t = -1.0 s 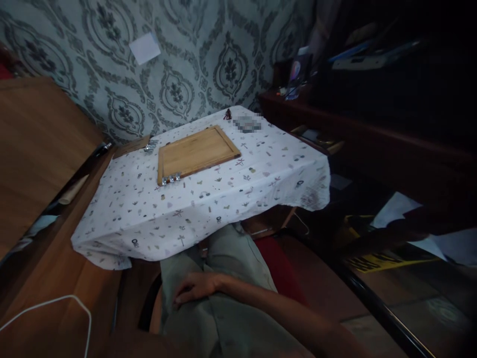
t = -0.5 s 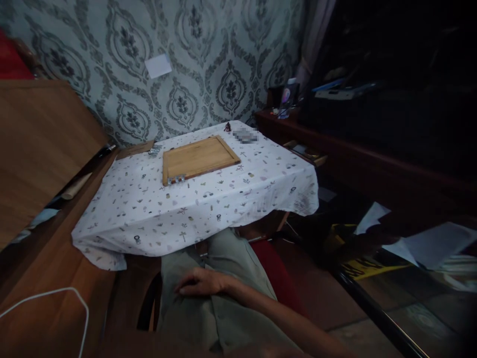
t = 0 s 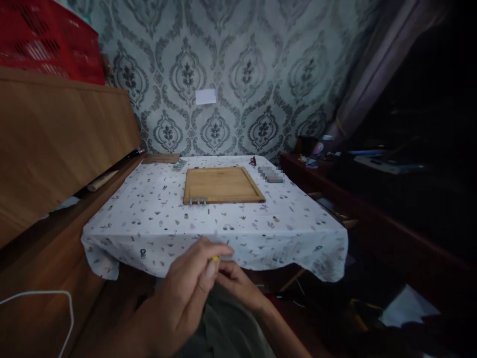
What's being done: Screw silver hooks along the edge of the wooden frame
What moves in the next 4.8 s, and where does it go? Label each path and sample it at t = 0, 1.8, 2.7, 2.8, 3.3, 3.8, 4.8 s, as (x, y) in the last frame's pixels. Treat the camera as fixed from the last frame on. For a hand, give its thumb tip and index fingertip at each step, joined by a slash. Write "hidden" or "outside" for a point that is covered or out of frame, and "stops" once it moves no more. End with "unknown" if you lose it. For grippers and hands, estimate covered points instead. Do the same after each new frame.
yellow and black screwdriver: (216, 261) (221, 171) (220, 169) (219, 168) (231, 191) (226, 199) (222, 204)
silver metal hook: hidden hidden (193, 169) (201, 174) (219, 187) (219, 194) (213, 199)
left hand: (211, 262)/(230, 250) (176, 174)/(173, 170) (187, 169)/(188, 171) (195, 173)/(194, 176) (219, 185)/(216, 184) (219, 193)/(219, 194) (212, 195)/(211, 198)
right hand: (211, 267)/(200, 269) (219, 167)/(216, 173) (218, 166)/(215, 172) (216, 166)/(213, 172) (220, 193)/(221, 193) (218, 194)/(219, 200) (210, 200)/(213, 203)

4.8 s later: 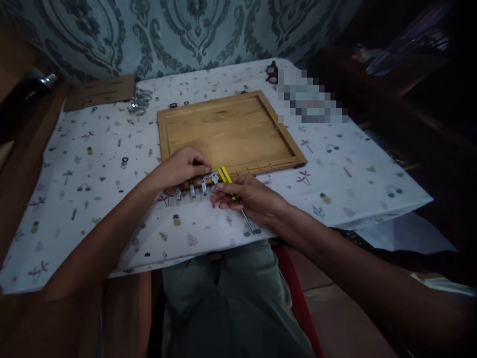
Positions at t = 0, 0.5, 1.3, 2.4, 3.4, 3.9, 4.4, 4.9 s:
yellow and black screwdriver: (234, 194) (234, 196) (246, 190) (234, 203) (232, 201) (244, 201) (299, 127) (281, 126)
left hand: (209, 171)/(208, 175) (212, 172)/(208, 175) (213, 175)/(206, 177) (213, 173)/(209, 178) (217, 171)/(212, 177) stops
right hand: (210, 186)/(216, 194) (211, 188)/(215, 193) (226, 184)/(224, 184) (218, 188)/(218, 191) (229, 181)/(219, 193) (228, 190)/(220, 183) (277, 125)/(250, 153) (261, 104)/(279, 122)

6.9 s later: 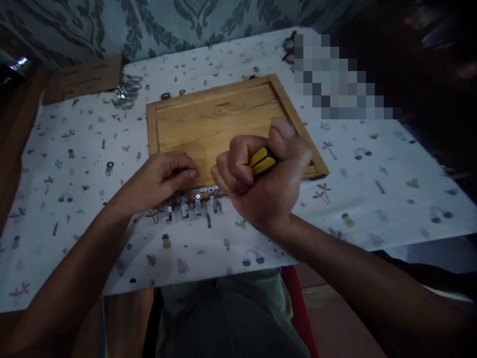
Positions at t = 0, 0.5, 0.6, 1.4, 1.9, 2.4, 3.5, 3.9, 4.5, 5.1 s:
yellow and black screwdriver: (260, 161) (241, 160) (237, 160) (258, 159) (260, 157) (261, 158) (265, 155) (271, 144) stops
left hand: (199, 174)/(196, 181) (145, 144)/(149, 149) (137, 139)/(142, 145) (220, 213)/(207, 191) (219, 210)/(206, 196) (219, 208)/(206, 196) (213, 212)/(194, 200) (210, 210)/(197, 196) (224, 246)/(213, 256) (216, 210)/(207, 193)
right hand: (279, 84)/(261, 186) (266, 61)/(243, 180) (262, 60)/(241, 181) (248, 97)/(258, 180) (245, 111)/(259, 179) (245, 110)/(260, 178) (249, 119)/(273, 178) (276, 44)/(275, 171) (252, 22)/(279, 160) (225, 49)/(277, 158)

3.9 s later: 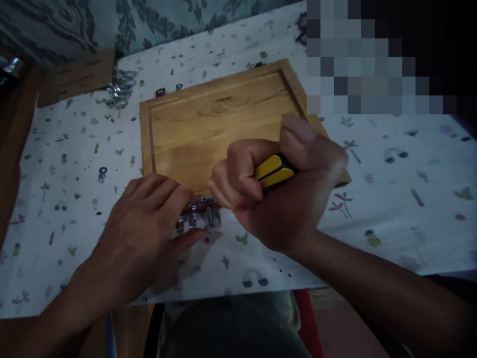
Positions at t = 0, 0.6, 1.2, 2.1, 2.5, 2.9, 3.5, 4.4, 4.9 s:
yellow and black screwdriver: (271, 172) hidden (268, 164) (266, 163) (267, 162) (268, 161) (270, 163) (265, 190) (262, 188)
left hand: (204, 226)/(190, 211) (218, 274)/(205, 286) (212, 225)/(203, 203) (218, 224)/(205, 204) (218, 225)/(206, 205) (218, 225)/(206, 205) (218, 225)/(204, 204) (105, 164)/(114, 163) (139, 157)/(145, 152)

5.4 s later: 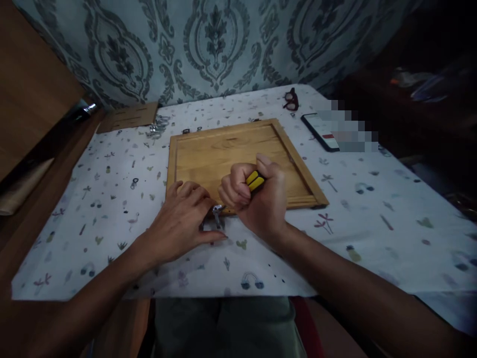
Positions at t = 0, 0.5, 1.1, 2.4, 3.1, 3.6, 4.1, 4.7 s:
yellow and black screwdriver: (253, 182) (254, 180) (254, 181) (250, 178) (248, 181) (244, 197) (242, 190) (244, 189)
right hand: (267, 133)/(253, 198) (286, 126)/(254, 197) (272, 131)/(254, 200) (239, 147)/(257, 196) (241, 147)/(249, 199) (240, 158)/(238, 208) (235, 162)/(241, 204) (235, 159)/(242, 205)

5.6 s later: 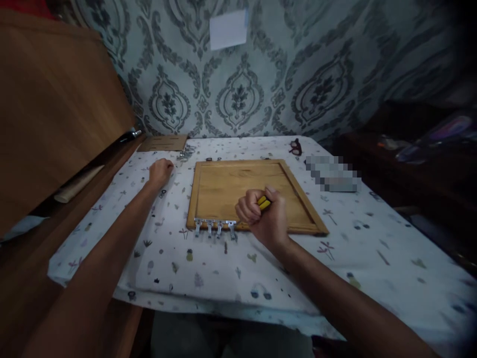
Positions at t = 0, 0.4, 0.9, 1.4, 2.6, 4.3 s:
left hand: (177, 168)/(173, 163) (182, 169)/(180, 169) (237, 223)/(239, 224) (232, 223)/(230, 227) stops
right hand: (263, 179)/(262, 216) (270, 175)/(263, 215) (275, 174)/(263, 213) (278, 174)/(263, 214) stops

